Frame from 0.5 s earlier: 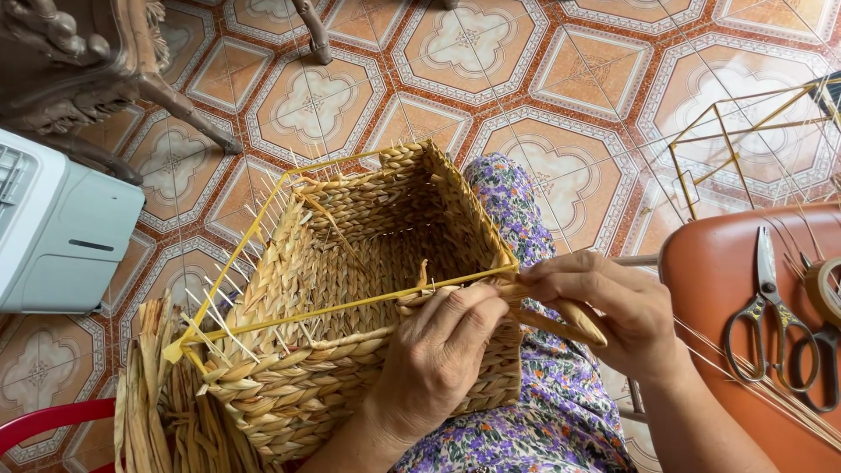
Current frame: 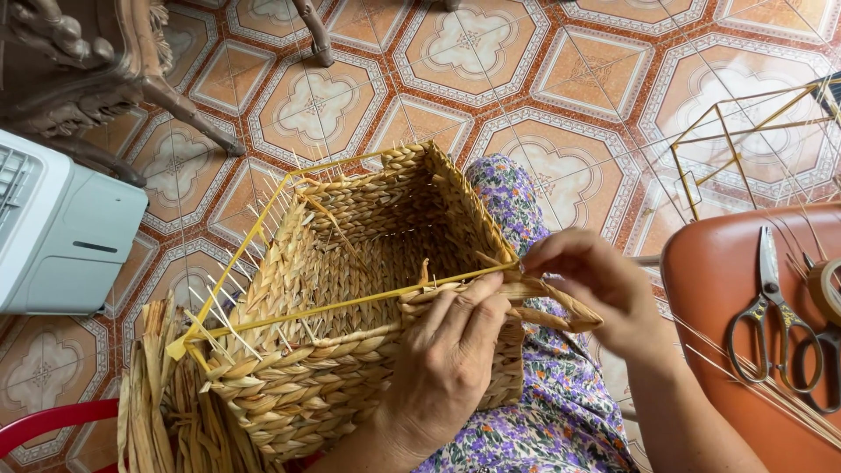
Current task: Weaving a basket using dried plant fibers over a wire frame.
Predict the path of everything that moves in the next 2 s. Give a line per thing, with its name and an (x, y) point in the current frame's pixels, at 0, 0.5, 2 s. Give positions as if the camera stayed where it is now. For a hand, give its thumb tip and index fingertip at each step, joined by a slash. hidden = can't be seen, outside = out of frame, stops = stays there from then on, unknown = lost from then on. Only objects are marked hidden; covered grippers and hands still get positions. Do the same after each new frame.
dried fiber weaving strands: (559, 306) (559, 315) (522, 280)
left hand: (492, 316)/(500, 293) (489, 317)/(506, 289) (444, 280)/(444, 275)
right hand: (541, 288)/(531, 262) (526, 264)/(510, 256) (507, 330)/(501, 284)

